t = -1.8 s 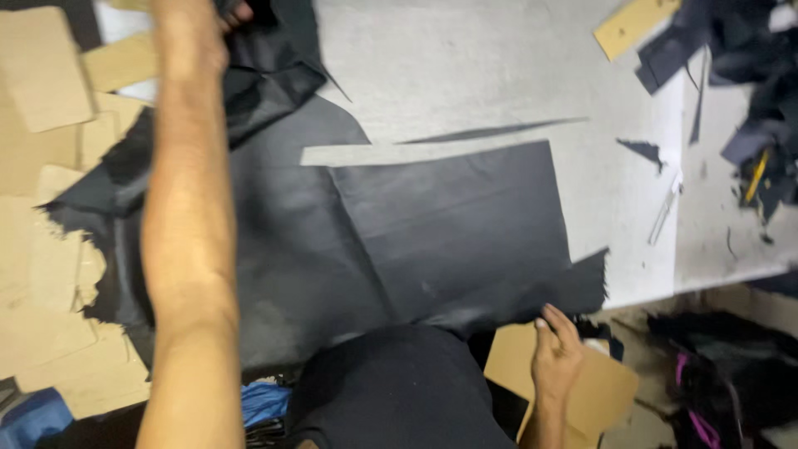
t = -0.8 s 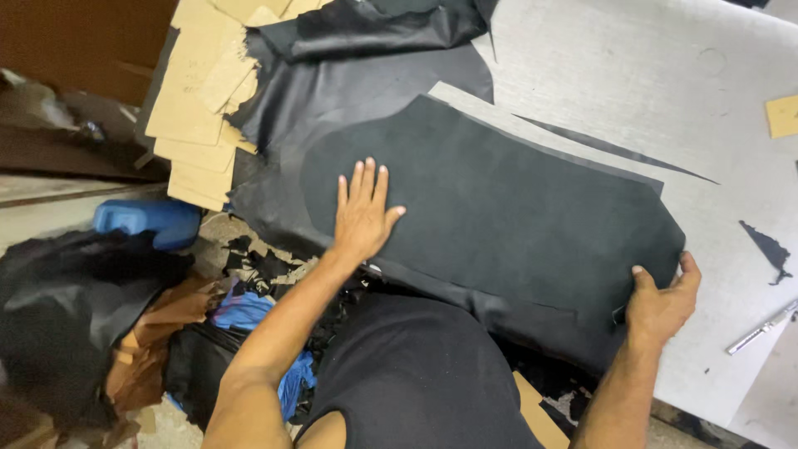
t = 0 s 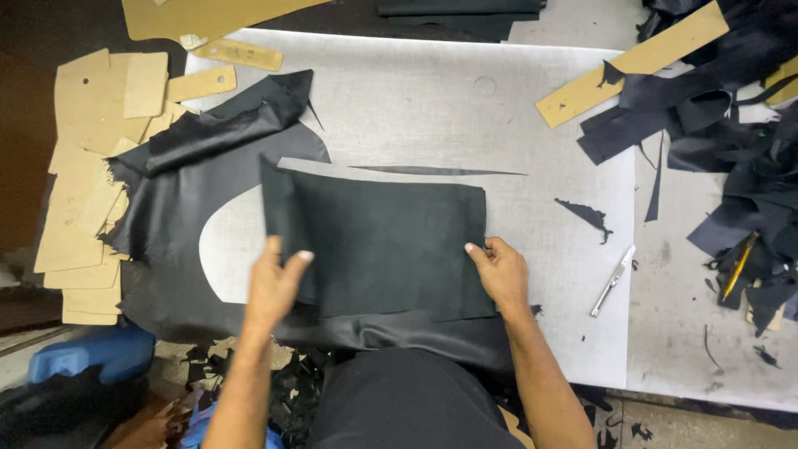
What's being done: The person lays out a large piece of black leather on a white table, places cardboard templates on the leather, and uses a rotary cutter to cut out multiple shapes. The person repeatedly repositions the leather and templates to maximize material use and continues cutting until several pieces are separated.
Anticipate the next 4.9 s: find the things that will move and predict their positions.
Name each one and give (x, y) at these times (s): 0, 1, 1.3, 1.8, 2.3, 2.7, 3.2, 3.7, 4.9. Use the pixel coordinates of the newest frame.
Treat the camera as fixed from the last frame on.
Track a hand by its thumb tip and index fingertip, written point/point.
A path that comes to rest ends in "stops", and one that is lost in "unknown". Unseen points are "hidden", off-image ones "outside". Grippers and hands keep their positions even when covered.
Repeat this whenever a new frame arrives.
large black leather hide: (181, 200) (181, 200) (181, 200) (165, 192) (152, 197) (202, 239) (229, 205) (225, 223) (147, 184)
dark green sleeve-shaped leather piece: (380, 243) (604, 68) (568, 78) (568, 78) (568, 78) (568, 78) (568, 78) (568, 78) hidden
long thin leather offcut: (436, 171) (436, 171) (422, 189) (677, 197) stops
left hand: (303, 264)/(289, 251) (371, 283)/(368, 257) (340, 285)/(336, 263) (181, 259)/(144, 248) (176, 249)/(166, 257) (184, 199)/(172, 205) (351, 277)/(340, 222) (504, 325)/(519, 266) (178, 186)/(156, 165)
right hand: (473, 248)/(484, 252) (647, 50)/(672, 42) (490, 200)/(503, 194) (639, 264)/(649, 259) (539, 315)/(553, 321) (554, 250)/(561, 251) (522, 250)/(531, 250) (525, 256)/(530, 254) (418, 283)/(426, 277)

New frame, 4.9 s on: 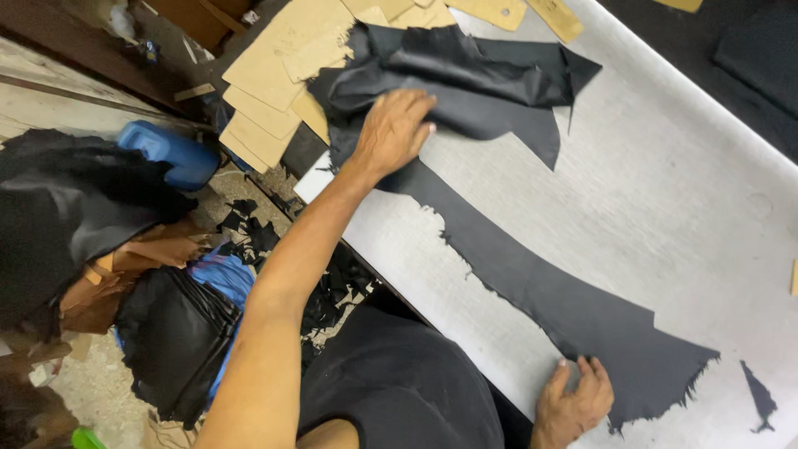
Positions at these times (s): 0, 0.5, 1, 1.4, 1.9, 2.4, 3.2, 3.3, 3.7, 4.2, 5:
large black leather hide: (443, 131) (452, 127) (477, 131) (490, 157) (487, 173) (522, 201) stops
curved cardboard template: hidden hidden hidden hidden hidden hidden (462, 91) (463, 93) (463, 93) (423, 143) (588, 334)
wide cardboard template with triangular hole: hidden (378, 29) (378, 29) (378, 29) hidden hidden (481, 140) (474, 159) stops
long labelled cardboard template: hidden (325, 52) (325, 52) (342, 48) (369, 71) (374, 92) (413, 131) (421, 134) (398, 91) (372, 79) (372, 79)
left hand: (430, 132)/(431, 101) (438, 131)/(441, 126) (501, 186)/(509, 155) (346, 103)/(333, 73) (362, 146)/(359, 97) (363, 88)/(374, 72) (378, 177)/(378, 142) (376, 176)/(374, 131) (356, 135)/(347, 90) (372, 171)/(365, 147) (555, 386)/(560, 331)
right hand: (564, 365)/(577, 367) (567, 366)/(578, 372) (570, 364)/(581, 371) (567, 359)/(574, 365) (550, 362)/(564, 359) (589, 407)/(593, 407) (586, 398)/(588, 399) (585, 395)/(588, 398) (581, 392)/(582, 395) (580, 391)/(580, 390) (594, 448)/(603, 446)

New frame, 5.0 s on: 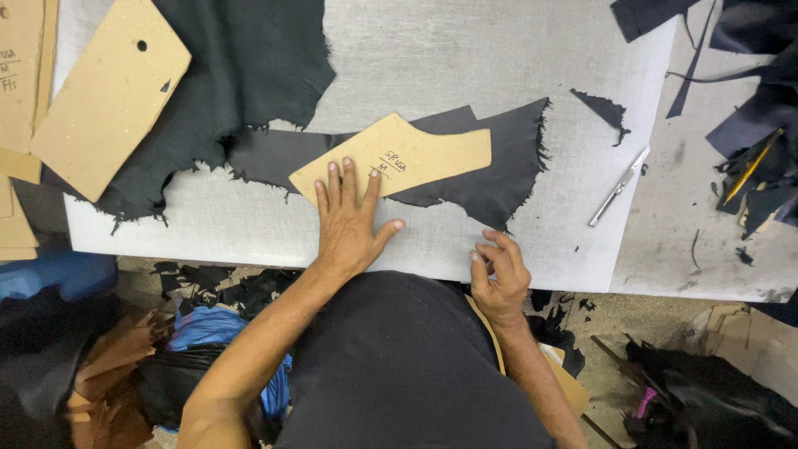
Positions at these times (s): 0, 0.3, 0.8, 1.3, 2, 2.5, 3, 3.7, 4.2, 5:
silver cutting knife: (618, 187) (618, 187) (618, 187) (618, 187) (618, 187) (636, 141) (667, 95) (352, 121) (518, 113) (490, 145)
curved cardboard template: (393, 158) (417, 160) (396, 160) (417, 163) (413, 152) (422, 141) (437, 149) (466, 144) (438, 158) (433, 146)
left hand: (405, 226)/(377, 174) (408, 225)/(399, 168) (338, 205)/(331, 167) (348, 199)/(348, 165) (341, 193)/(326, 143) (430, 231)/(423, 170) (435, 223)/(423, 160) (436, 225)/(427, 169) (435, 215)/(424, 171) (447, 184)/(458, 132)
right hand: (475, 249)/(480, 243) (467, 223)/(485, 197) (508, 162)/(518, 165) (484, 199)/(492, 185) (459, 213)/(476, 188) (631, 169)/(643, 155) (654, 133)/(665, 105) (375, 122)/(361, 112) (540, 121)/(523, 109) (507, 168)/(496, 145)

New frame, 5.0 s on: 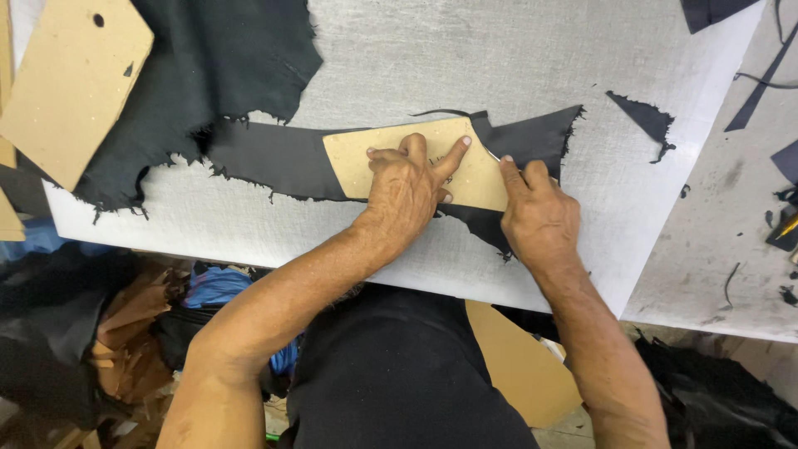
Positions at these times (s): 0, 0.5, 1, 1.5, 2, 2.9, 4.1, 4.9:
silver cutting knife: (499, 160) (516, 186) (452, 125) (567, 193) (520, 222) (257, 173) (422, 206) (611, 244)
curved cardboard template: (430, 156) (439, 161) (427, 153) (440, 170) (399, 174) (457, 168) (410, 163) (413, 217)
left hand: (444, 199)/(461, 141) (437, 199)/(455, 141) (434, 198)/(451, 140) (432, 199)/(448, 145) (468, 226)/(511, 196) (403, 146)/(420, 147) (327, 151)/(396, 143) (358, 206)/(358, 187)
right hand: (515, 188)/(505, 160) (525, 210)/(533, 183) (484, 158)/(480, 128) (609, 209)/(580, 187) (524, 226)/(533, 204) (329, 181)/(330, 162) (478, 224)/(454, 200) (588, 233)/(597, 225)

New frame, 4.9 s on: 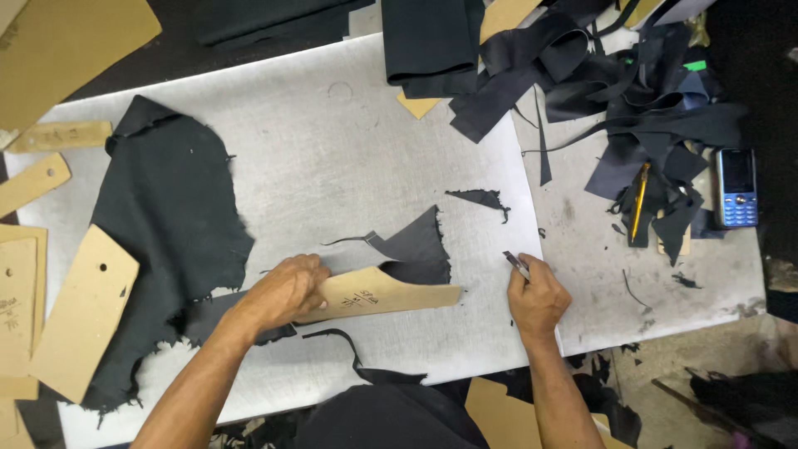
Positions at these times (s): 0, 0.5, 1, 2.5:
large black leather hide: (168, 218) (168, 218) (168, 218) (152, 271)
silver cutting knife: (516, 264) (530, 253) (550, 158) (454, 256)
curved cardboard template: (374, 294) (438, 57) (438, 57) hidden
small triangular leather scrap: (481, 200) (481, 200) (514, 161) hidden
curved black leather cutout: (411, 271) (419, 54) hidden hidden
left hand: (326, 301)/(322, 286) (405, 145)/(407, 104) (487, 390)/(514, 372) (269, 348)/(268, 299)
right hand: (519, 259)/(523, 250) (534, 249)/(534, 243) (535, 176)/(545, 176) (438, 259)/(451, 250)

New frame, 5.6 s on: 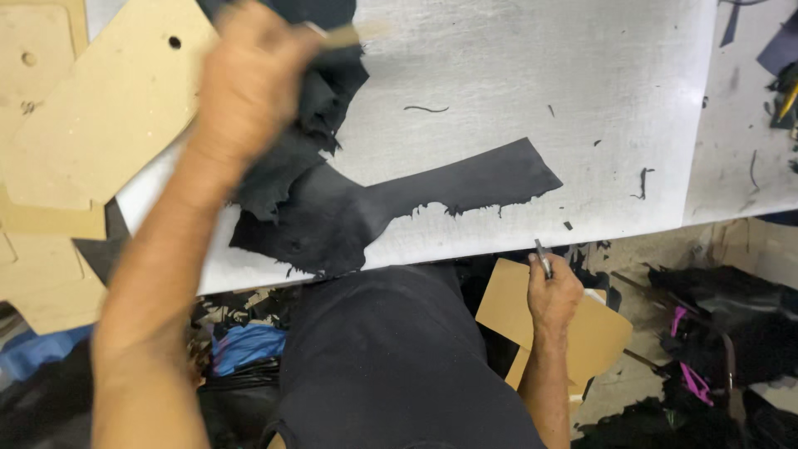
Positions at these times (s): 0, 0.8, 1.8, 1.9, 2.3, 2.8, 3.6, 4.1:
silver cutting knife: (544, 259) (512, 172) (521, 178) (527, 185) (522, 230) (421, 222) (543, 193) (617, 161)
small narrow cardboard template: (343, 35) (451, 169) (459, 184) (464, 186) (473, 189) (477, 186) (474, 181) (514, 180)
left hand: (346, 97)/(357, 84) (479, 243)/(459, 186) (491, 220)/(498, 175) (493, 218)/(504, 175) (466, 199)/(475, 187) (462, 186)/(473, 182) (432, 192)/(478, 169) (511, 198)/(493, 188)
right hand: (531, 258)/(540, 261) (527, 191)/(523, 172) (525, 195)/(527, 180) (525, 197)/(527, 183) (517, 247)/(522, 232) (418, 232)/(419, 217) (569, 202)/(546, 185) (620, 155)/(627, 150)

